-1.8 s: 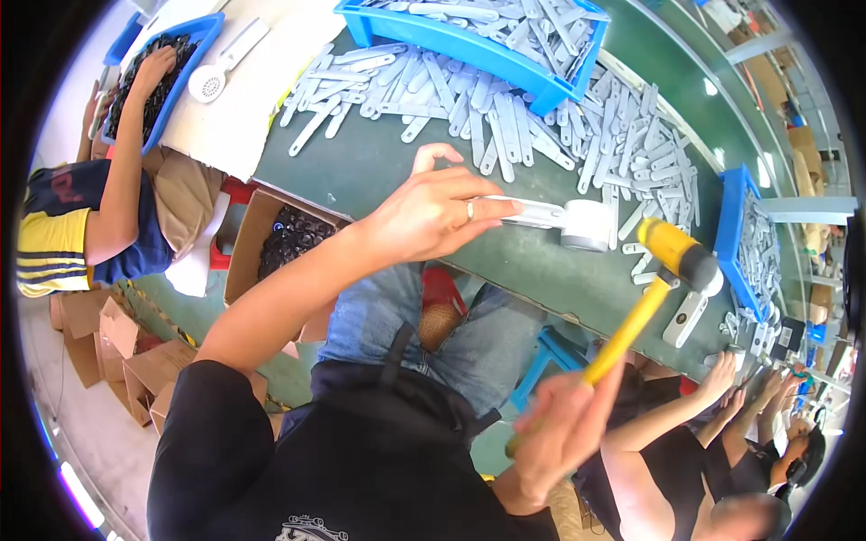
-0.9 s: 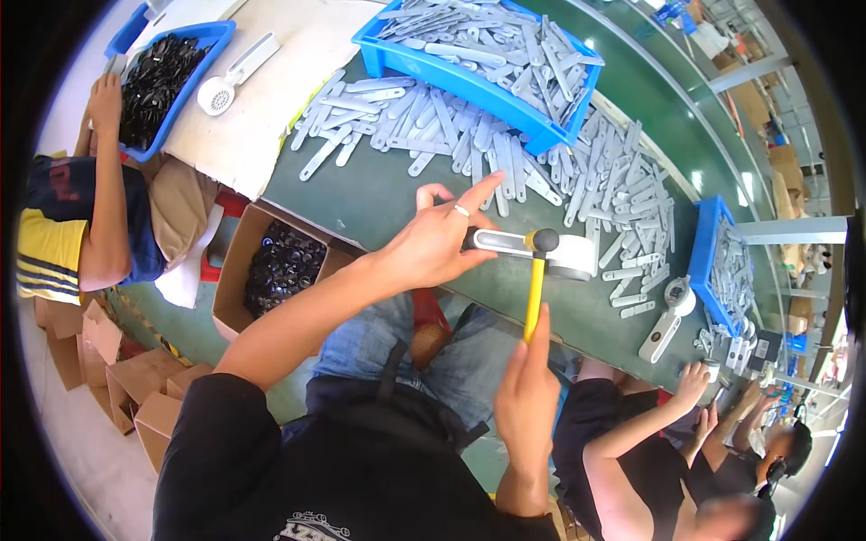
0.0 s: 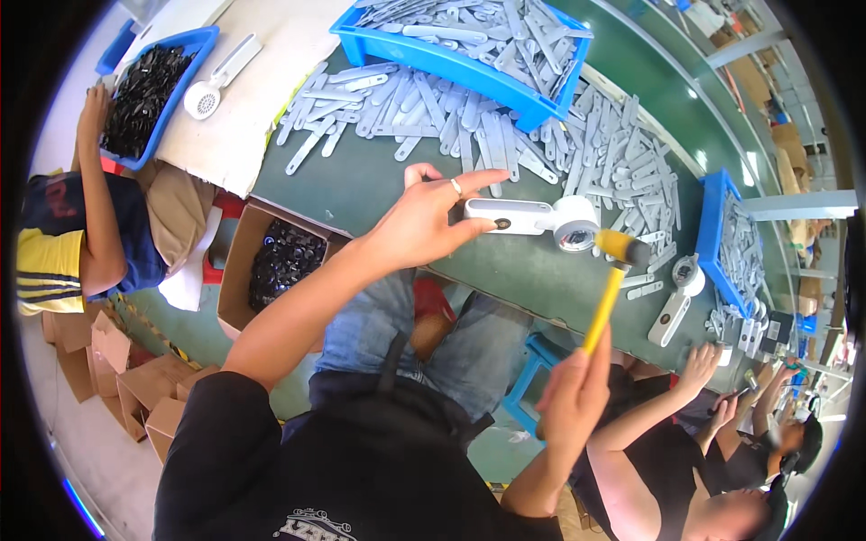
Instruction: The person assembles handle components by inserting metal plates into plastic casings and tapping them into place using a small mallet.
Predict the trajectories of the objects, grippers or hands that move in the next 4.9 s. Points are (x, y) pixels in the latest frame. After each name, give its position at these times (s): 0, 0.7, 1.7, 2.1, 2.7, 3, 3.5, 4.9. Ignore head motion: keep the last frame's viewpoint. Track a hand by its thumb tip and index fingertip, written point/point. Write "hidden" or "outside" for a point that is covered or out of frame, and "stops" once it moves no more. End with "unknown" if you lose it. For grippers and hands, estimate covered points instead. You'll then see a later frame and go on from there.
yellow mallet with black tip: (608, 300) (672, 314) (600, 248) (627, 259) (639, 278) (608, 307) (623, 266) (585, 265)
white plastic fan casing: (532, 219) (330, 107) (238, 58) stops
white plastic fan casing: (677, 300) hidden (517, 249) (516, 249) (516, 249) (516, 249) (528, 251) (531, 272)
gray oblong insert plate: hidden hidden hidden hidden (465, 166) (534, 318) (540, 261) (542, 278)
left hand: (484, 233)/(500, 175) (280, 150)/(274, 124) (268, 128)/(266, 107) (389, 140)/(394, 119) (428, 165)/(434, 162) (515, 298)/(518, 293) (505, 254)/(559, 197) (526, 274)/(523, 263)
right hand: (575, 352)/(596, 317) (643, 340)/(654, 328) (575, 274)/(571, 266) (593, 273)/(588, 261) (593, 290)/(588, 271) (538, 330)/(541, 309) (573, 282)/(570, 273) (557, 281)/(545, 274)

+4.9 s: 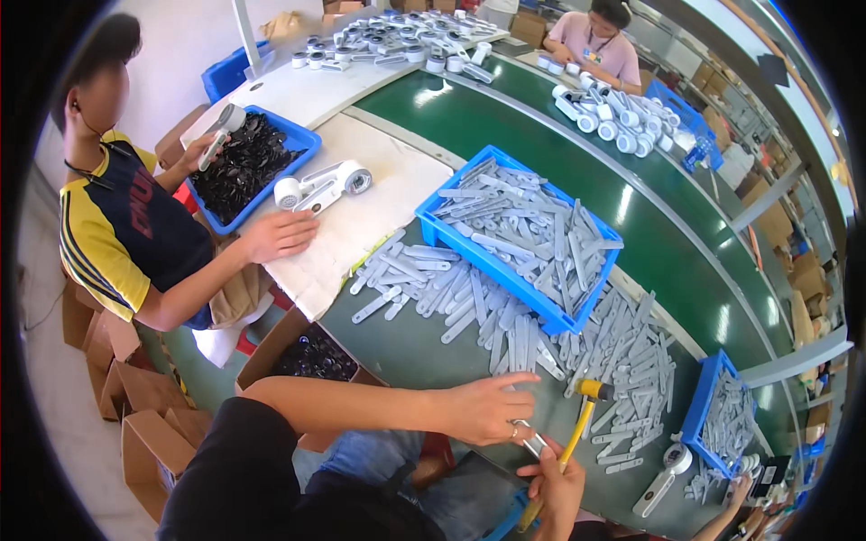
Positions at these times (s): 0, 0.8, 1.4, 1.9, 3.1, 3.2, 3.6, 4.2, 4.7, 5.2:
yellow mallet with black tip: (575, 436) (580, 436) (573, 506) (547, 483) (563, 463) (596, 487) (559, 461) (557, 466) (583, 507) (555, 487)
white plastic fan casing: (528, 437) (530, 432) (534, 432) (534, 432) (557, 429) (556, 429) (554, 434) (555, 437) (552, 436) (545, 436)
gray oblong insert plate: (534, 444) (536, 436) (539, 435) (537, 432) (547, 416) (546, 416) (543, 419) (542, 425) (536, 424) (535, 427)
left hand: (521, 440)/(521, 431) (513, 424)/(534, 435) (515, 426)/(537, 434) (517, 430)/(535, 436) (520, 417)/(541, 411) (519, 418)/(541, 413) (517, 426)/(537, 418) (515, 432)/(535, 426) (511, 433)/(540, 396) (516, 435)/(538, 367)
right hand: (547, 446)/(540, 439) (556, 460)/(561, 446) (529, 526)/(548, 501) (526, 522)/(546, 498) (533, 504)/(563, 483) (546, 519)/(575, 494) (527, 503)/(564, 482) (527, 510)/(564, 489) (524, 537)/(569, 510) (512, 515)/(547, 485)

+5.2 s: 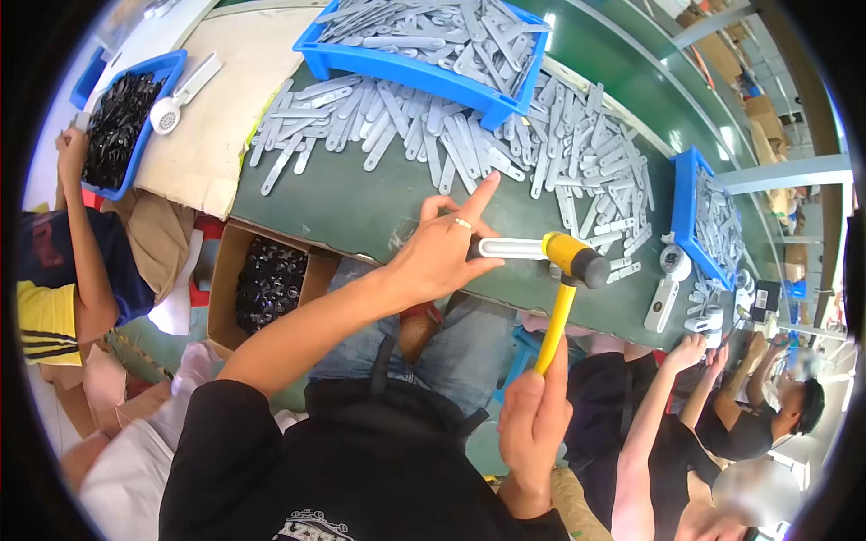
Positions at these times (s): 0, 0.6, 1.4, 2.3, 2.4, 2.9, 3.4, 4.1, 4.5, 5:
yellow mallet with black tip: (559, 315) (626, 308) (610, 263) (637, 302) (588, 273) (623, 261) (615, 257) (582, 317) (605, 280) (550, 227)
white plastic fan casing: (528, 250) (486, 240) (214, 68) stops
white plastic fan casing: (667, 288) (667, 288) (667, 288) (537, 275) (494, 263) (462, 238) (462, 238) (462, 238) (475, 236) (478, 231)
gray oblong insert plate: (511, 248) (467, 233) hidden hidden hidden hidden hidden hidden hidden hidden
gray oblong insert plate: hidden hidden hidden hidden hidden hidden hidden (514, 306) (539, 273) (492, 238)
left hand: (493, 263)/(492, 173) (444, 252)/(444, 229) (234, 120)/(228, 98) (479, 307)/(496, 221) (469, 283)/(478, 204) (444, 192)/(451, 141) (472, 163)/(481, 156) (488, 292)/(491, 274) (456, 248)/(471, 219) (472, 246)/(493, 187)
right hand: (521, 362)/(548, 316) (582, 325)/(592, 305) (573, 283)/(575, 271) (594, 325)/(588, 306) (554, 293)/(539, 278) (592, 266)/(586, 257) (584, 267)/(576, 260) (525, 330)/(521, 313) (561, 294)/(555, 281) (519, 255)/(516, 246)

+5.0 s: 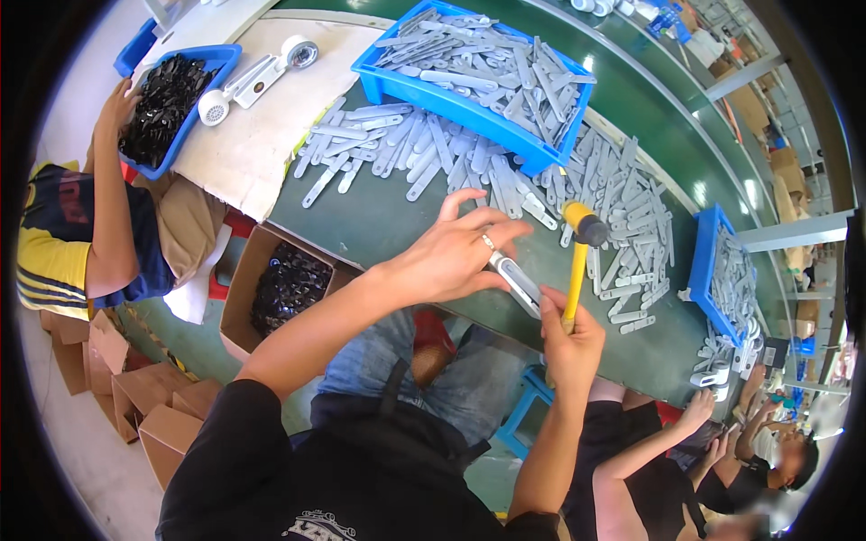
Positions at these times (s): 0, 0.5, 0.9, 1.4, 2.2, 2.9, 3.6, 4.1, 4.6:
yellow mallet with black tip: (576, 277) (570, 268) (570, 278) (571, 267) (568, 265) (571, 269) (589, 383) (582, 370) (600, 374)
white plastic fan casing: (509, 273) (511, 278) (514, 276) (508, 269) (510, 271) (509, 276) (522, 283) (522, 287) (553, 286)
left hand: (501, 287)/(529, 234) (501, 292)/(499, 272) (503, 286)/(500, 269) (501, 279)/(502, 259) (494, 281)/(516, 261) (495, 284)/(530, 294) (500, 286)/(532, 293) (500, 289)/(531, 292) (518, 301)/(534, 305)
right hand: (544, 301)/(541, 291) (540, 303)/(538, 292) (542, 295)/(529, 288) (547, 279)/(537, 274) (541, 283)/(531, 273) (541, 291)/(531, 285) (559, 415)/(571, 380) (549, 402)/(568, 368) (569, 414)/(590, 379)

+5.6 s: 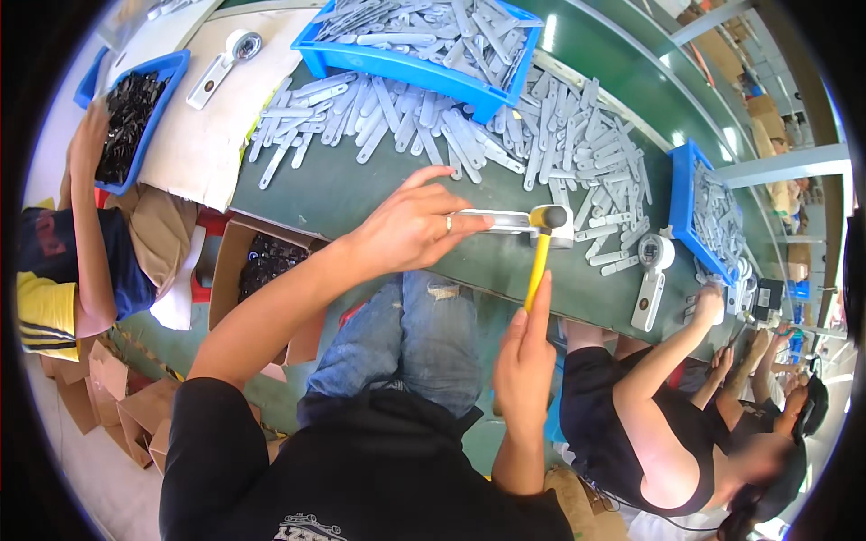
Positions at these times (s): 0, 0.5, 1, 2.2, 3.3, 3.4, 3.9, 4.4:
yellow mallet with black tip: (539, 264) (523, 277) (514, 276) (663, 322) (572, 231) (577, 237) (554, 223) (537, 251)
white plastic fan casing: (518, 223) (507, 227) (514, 224) (212, 100) (214, 88) stops
white plastic fan casing: (651, 281) (651, 281) (651, 281) (606, 273) (471, 237) (475, 241) (487, 241) (486, 240)
left hand: (460, 236)/(487, 227) (463, 240)/(463, 153) (463, 238)/(455, 148) (197, 132)/(188, 122) (360, 162)/(362, 139) (410, 207)/(417, 182) (490, 259)/(489, 250) (485, 264)/(487, 249)
right hand: (528, 326)/(556, 284) (511, 330)/(538, 283) (491, 337)/(519, 281) (612, 326)/(624, 304) (542, 254)/(530, 244) (535, 260)/(531, 247) (519, 256)/(521, 250) (511, 271)/(514, 257)

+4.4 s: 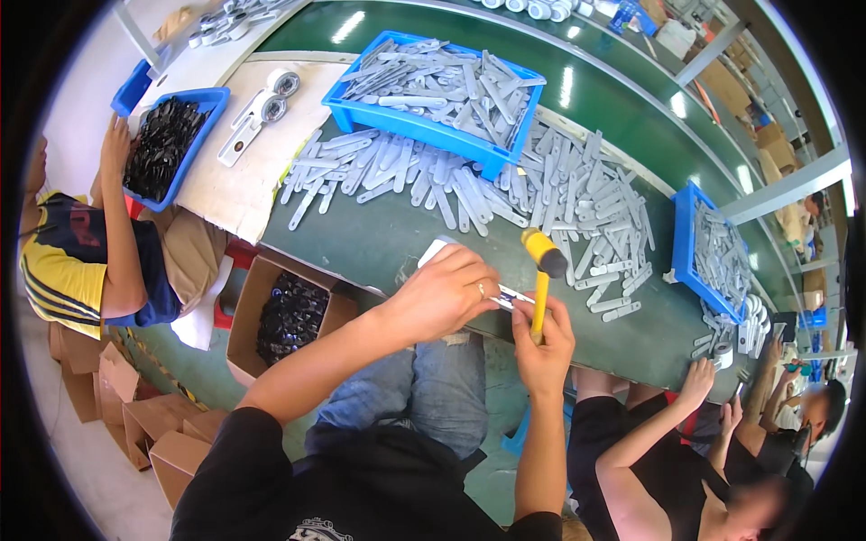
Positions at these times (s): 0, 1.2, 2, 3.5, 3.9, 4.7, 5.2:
yellow mallet with black tip: (540, 298) (548, 286) (588, 285) (528, 272) (507, 280) (553, 283) (543, 275)
gray oblong insert plate: hidden hidden (482, 221) (490, 284) (474, 289) (491, 292) (490, 296)
left hand: (490, 309)/(491, 295) (476, 280)/(477, 262) (487, 217)/(499, 214) (449, 289)/(473, 235) (451, 287)/(476, 230) (477, 299)/(488, 247) (472, 304)/(471, 288)
right hand: (515, 316)/(519, 304) (519, 313)/(519, 295) (549, 304)/(544, 292) (510, 306)/(506, 290) (495, 307)/(495, 293) (516, 310)/(511, 300) (514, 311)/(507, 301)

